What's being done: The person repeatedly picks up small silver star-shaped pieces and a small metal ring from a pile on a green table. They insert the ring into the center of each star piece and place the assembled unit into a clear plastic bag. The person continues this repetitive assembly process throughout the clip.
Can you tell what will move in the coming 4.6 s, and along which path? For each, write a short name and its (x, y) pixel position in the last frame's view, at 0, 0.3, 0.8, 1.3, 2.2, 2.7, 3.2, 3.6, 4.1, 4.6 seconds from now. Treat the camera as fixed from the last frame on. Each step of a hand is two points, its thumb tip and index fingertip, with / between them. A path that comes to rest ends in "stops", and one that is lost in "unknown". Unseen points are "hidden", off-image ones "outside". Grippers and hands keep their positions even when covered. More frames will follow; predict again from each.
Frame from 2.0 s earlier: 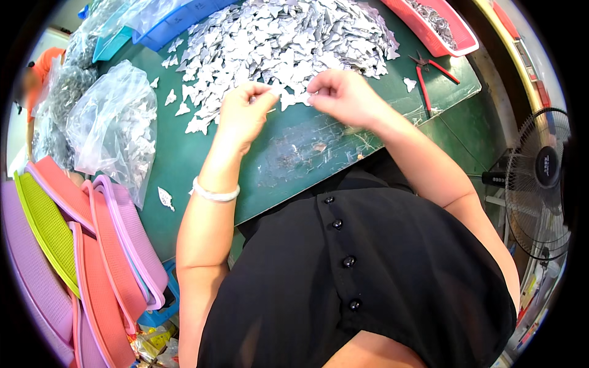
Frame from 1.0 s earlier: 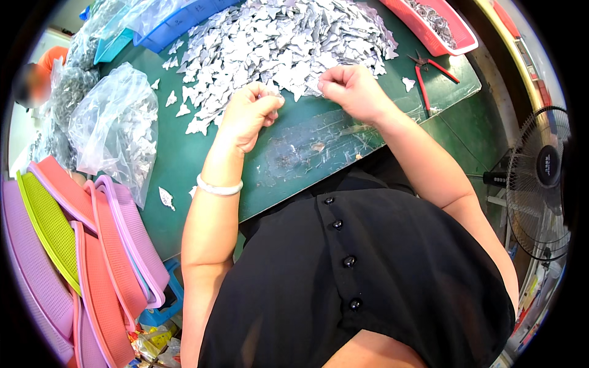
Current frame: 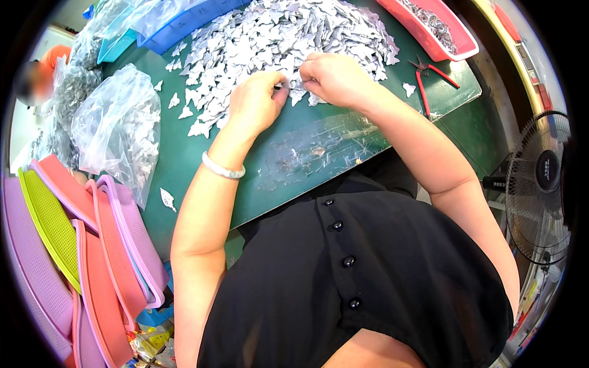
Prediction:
handful of silver metal pieces: hidden hidden (257, 106) (257, 111) (256, 118) (246, 124) (250, 123) (253, 122) (258, 120) (269, 129)
left hand: (282, 92)/(281, 79) (269, 78)/(270, 85) (262, 82)/(268, 89) (282, 92)/(282, 86) (264, 93)/(267, 100) (235, 98)/(252, 104) (278, 98)/(267, 99) (262, 94)/(266, 102) (255, 106)/(260, 106) (274, 105)/(284, 103)
right hand: (307, 83)/(309, 78) (310, 81)/(314, 83) (324, 78)/(326, 82) (322, 93)/(318, 83) (319, 108)/(324, 103) (318, 105)/(317, 98) (317, 107)/(319, 103) (328, 113)/(328, 107) (344, 124)/(337, 119) (344, 120)/(338, 109)

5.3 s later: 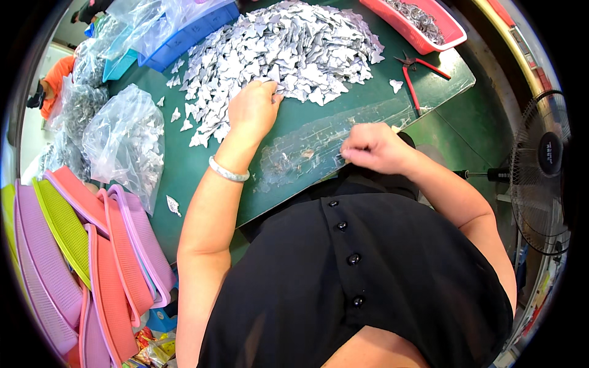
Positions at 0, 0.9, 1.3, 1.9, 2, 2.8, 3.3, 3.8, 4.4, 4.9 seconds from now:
handful of silver metal pieces: hidden hidden (243, 121) (258, 110) (260, 110) (249, 120) hidden hidden (231, 130) (223, 150)
handful of silver metal pieces: hidden hidden hidden hidden hidden (315, 83) (335, 73) hidden hidden (299, 83)
left hand: (278, 98)/(273, 86) (273, 106)/(270, 96) (248, 92)/(261, 94) (256, 88)/(270, 91) (251, 87)/(274, 84) (248, 99)/(265, 87) (278, 101)/(272, 91) (258, 91)/(258, 96) (231, 110)/(232, 117) (214, 129)/(220, 129)
right hand: (349, 156)/(349, 152) (299, 93)/(300, 90) (298, 83)/(300, 89) (285, 75)/(284, 71) (282, 81)/(285, 80) (291, 75)/(295, 81) (324, 55)/(313, 63) (288, 65)/(293, 67) (282, 74)/(279, 72) (275, 65)/(282, 72)

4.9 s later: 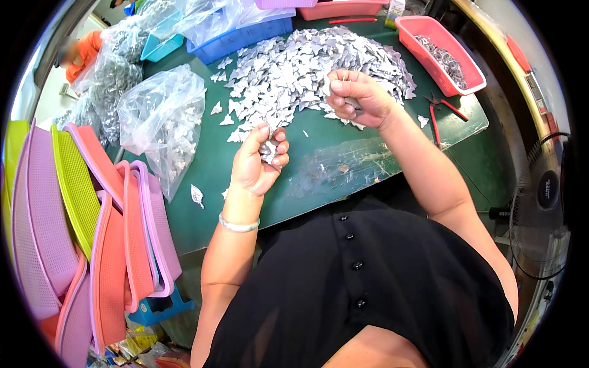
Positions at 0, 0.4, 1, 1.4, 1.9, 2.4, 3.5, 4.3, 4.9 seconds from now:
handful of silver metal pieces: (269, 149) (263, 148) (221, 151) hidden hidden hidden hidden hidden hidden
handful of silver metal pieces: (352, 103) (337, 106) (276, 84) (143, 59) hidden hidden hidden hidden hidden
handful of silver metal pieces: hidden hidden hidden hidden hidden hidden (367, 91) (362, 95) (355, 103)
left hand: (264, 128)/(270, 129) (256, 139)/(263, 124) (211, 122)/(225, 119) (146, 84)/(150, 86) (141, 116)/(137, 137) (276, 107)/(273, 97) (364, 94)/(364, 85) (339, 93)/(347, 92) (350, 106)/(346, 96)
right hand: (334, 83)/(339, 90) (321, 89)/(320, 92) (260, 96)/(251, 84) (139, 59)/(141, 56) (120, 110)/(125, 98) (373, 69)/(365, 58) (375, 89)/(368, 83) (376, 94)/(367, 85) (368, 97)/(364, 91)

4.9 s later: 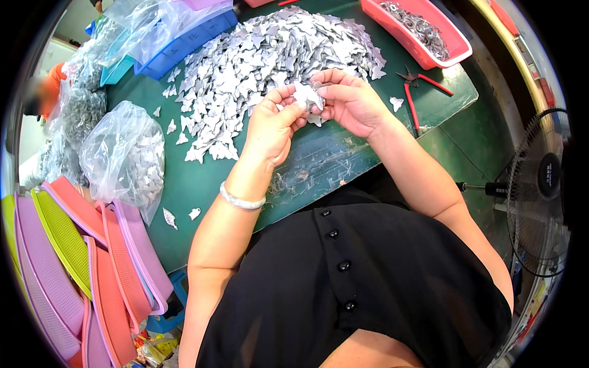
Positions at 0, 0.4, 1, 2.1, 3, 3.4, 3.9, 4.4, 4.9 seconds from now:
handful of silver metal pieces: (308, 98) (303, 103) (292, 108) (276, 119) hidden hidden hidden hidden hidden
handful of silver metal pieces: hidden hidden hidden hidden hidden hidden hidden (282, 90) (265, 112)
left hand: (301, 102)/(298, 90) (285, 105)/(287, 91) (262, 98)/(278, 96) (245, 94)/(286, 89) (112, 142)/(110, 139) (218, 91)/(216, 84) (287, 106)/(290, 103) (257, 94)/(277, 92) (243, 106)/(268, 97)
right hand: (322, 88)/(316, 81) (319, 96)/(306, 84) (320, 87)/(301, 81) (341, 87)/(332, 66) (335, 96)/(317, 69) (332, 90)/(321, 78) (327, 89)/(317, 77) (287, 86)/(282, 86) (288, 85)/(279, 84)

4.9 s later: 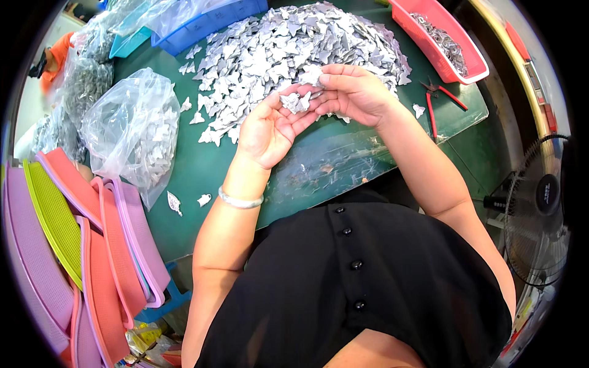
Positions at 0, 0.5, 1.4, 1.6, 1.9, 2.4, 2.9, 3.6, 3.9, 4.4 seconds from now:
handful of silver metal pieces: (296, 100) (294, 101) (296, 105) (295, 103) (297, 103) (290, 109) (96, 91) hidden hidden hidden
left hand: (274, 91)/(300, 86) (267, 88)/(292, 81) (272, 90)/(295, 83) (277, 91)/(298, 82) (280, 92)/(294, 86) (270, 90)/(292, 86) (105, 78)/(109, 65) (277, 87)/(277, 81) (305, 94)/(310, 92) (288, 84)/(308, 84)
right hand: (325, 76)/(315, 74) (332, 67)/(327, 73) (321, 78)/(303, 78) (313, 92)/(298, 87) (310, 97)/(301, 89) (322, 77)/(315, 70) (345, 59)/(340, 20) (360, 58)/(340, 44) (358, 55)/(350, 51) (321, 73)/(318, 64)

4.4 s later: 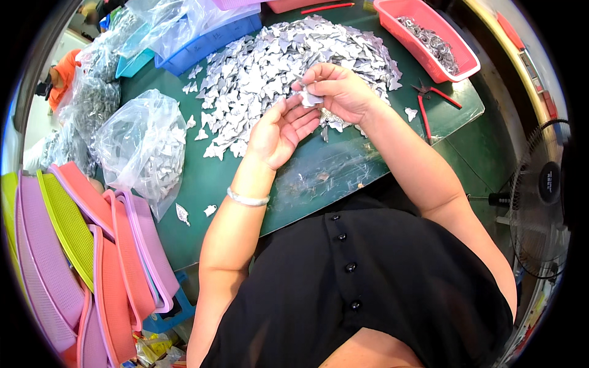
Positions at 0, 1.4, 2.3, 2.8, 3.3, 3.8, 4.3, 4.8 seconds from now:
handful of silver metal pieces: (310, 98) (285, 121) (281, 120) hidden hidden hidden (304, 128) (296, 130)
left hand: (282, 99)/(301, 98) (259, 107)/(279, 99) (251, 106)/(282, 96) (307, 128)/(303, 126) (320, 148)/(309, 141) (317, 148)/(309, 149) (307, 134)/(297, 133) (300, 110)/(303, 107)
right hand: (311, 87)/(307, 78) (298, 90)/(285, 86) (328, 91)/(318, 81) (338, 111)/(328, 79) (332, 98)/(329, 86) (359, 70)/(353, 64) (335, 97)/(332, 84) (344, 85)/(342, 84)

